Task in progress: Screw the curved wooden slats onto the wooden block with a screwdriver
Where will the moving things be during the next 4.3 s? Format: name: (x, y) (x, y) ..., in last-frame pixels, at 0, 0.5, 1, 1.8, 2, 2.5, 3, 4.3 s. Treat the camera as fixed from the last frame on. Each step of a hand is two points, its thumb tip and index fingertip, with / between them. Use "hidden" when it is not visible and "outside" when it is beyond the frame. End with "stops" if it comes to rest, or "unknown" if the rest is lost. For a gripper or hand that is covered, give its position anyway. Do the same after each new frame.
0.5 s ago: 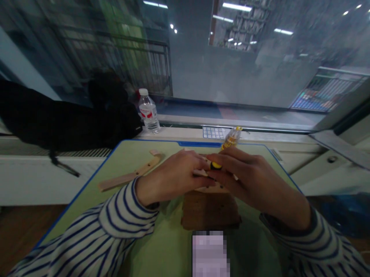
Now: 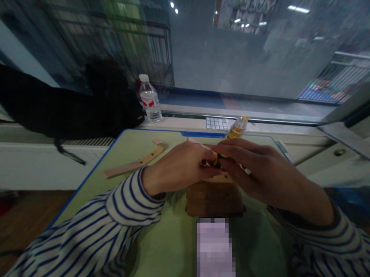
left hand: (222, 171)/(218, 172) (223, 173)/(214, 172) (221, 171)/(217, 176) (222, 171)/(217, 172) (221, 171)/(217, 173) (219, 170)/(217, 175) (227, 175)/(218, 174) (212, 175)/(214, 175)
right hand: (226, 166)/(210, 154) (227, 167)/(212, 156) (220, 168)/(214, 157) (225, 164)/(213, 145) (225, 165)/(215, 154) (221, 164)/(216, 154) (222, 163)/(218, 152) (221, 166)/(214, 153)

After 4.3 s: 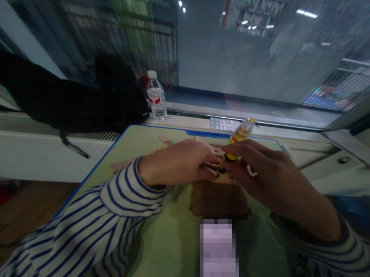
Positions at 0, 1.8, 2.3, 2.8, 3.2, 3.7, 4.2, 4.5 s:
left hand: (218, 175)/(220, 175) (202, 173)/(210, 175) (200, 176)/(213, 176) unknown
right hand: (229, 166)/(223, 153) (231, 170)/(221, 156) (231, 172)/(216, 158) (236, 171)/(215, 150) (234, 168)/(217, 151) (230, 171)/(216, 155) (233, 170)/(217, 147) (235, 171)/(213, 149)

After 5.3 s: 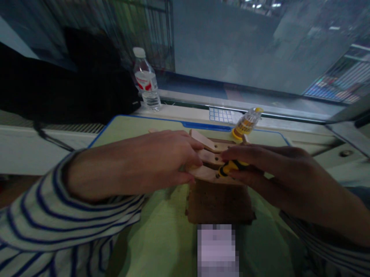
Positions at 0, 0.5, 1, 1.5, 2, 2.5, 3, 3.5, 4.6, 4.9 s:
left hand: (198, 175)/(211, 175) (196, 175)/(205, 175) (199, 176)/(210, 182) (199, 176)/(218, 177) (198, 175)/(212, 175) (197, 174)/(209, 177) (199, 174)/(208, 181) unknown
right hand: (240, 174)/(217, 150) (233, 173)/(217, 153) (239, 175)/(216, 144) (238, 173)/(212, 146) (236, 173)/(220, 158) (232, 170)/(218, 153) (245, 173)/(220, 145) (243, 172)/(218, 150) (233, 168)/(224, 154) (236, 171)/(217, 146)

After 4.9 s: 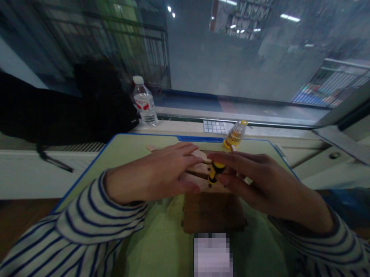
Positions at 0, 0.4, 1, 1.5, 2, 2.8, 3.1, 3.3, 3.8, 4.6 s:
yellow and black screwdriver: (216, 170) (218, 170) (220, 164) (222, 168) stops
left hand: (200, 187)/(207, 165) (198, 187)/(206, 174) (219, 182)/(214, 183) (218, 182)/(220, 186) (227, 185)/(217, 181) (222, 184)/(215, 185) (221, 182)/(220, 184) (223, 185)/(216, 185) (219, 183)/(215, 184) (210, 189)/(216, 189)
right hand: (223, 180)/(205, 159) (225, 178)/(211, 160) (225, 174)/(212, 153) (223, 174)/(217, 166) (221, 176)/(216, 167) (222, 179)/(212, 167) (221, 176)/(216, 164) (222, 174)/(217, 163) (229, 172)/(213, 160) (223, 177)/(217, 164)

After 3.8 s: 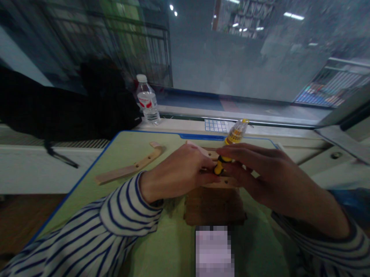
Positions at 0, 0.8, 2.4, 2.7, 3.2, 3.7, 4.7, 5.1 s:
left hand: (221, 179)/(217, 180) (212, 184)/(217, 184) (201, 185)/(207, 183) (223, 184)/(218, 178) (228, 178)/(222, 177) (221, 178)/(218, 180) (224, 179)/(216, 176) (222, 179)/(215, 179)
right hand: (230, 167)/(216, 155) (224, 171)/(219, 160) (226, 170)/(221, 158) (224, 170)/(219, 158) (220, 169)/(217, 155) (228, 170)/(213, 159) (228, 167)/(216, 152) (230, 167)/(213, 158)

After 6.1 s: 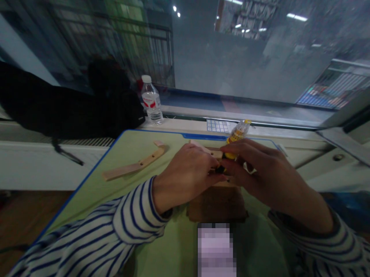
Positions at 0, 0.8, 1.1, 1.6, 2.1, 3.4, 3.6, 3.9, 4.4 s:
yellow and black screwdriver: (226, 161) (225, 163) (224, 164) (221, 166) (221, 168) (225, 162) stops
left hand: (227, 178)/(218, 174) (224, 179)/(219, 180) (215, 178)/(215, 179) (202, 173)/(213, 178) unknown
right hand: (226, 165)/(219, 154) (226, 168)/(222, 161) (225, 169)/(221, 161) (229, 171)/(214, 153) (233, 173)/(214, 157) (230, 172)/(216, 156) (229, 171)/(216, 158) (224, 172)/(219, 161) (222, 170)/(217, 158)

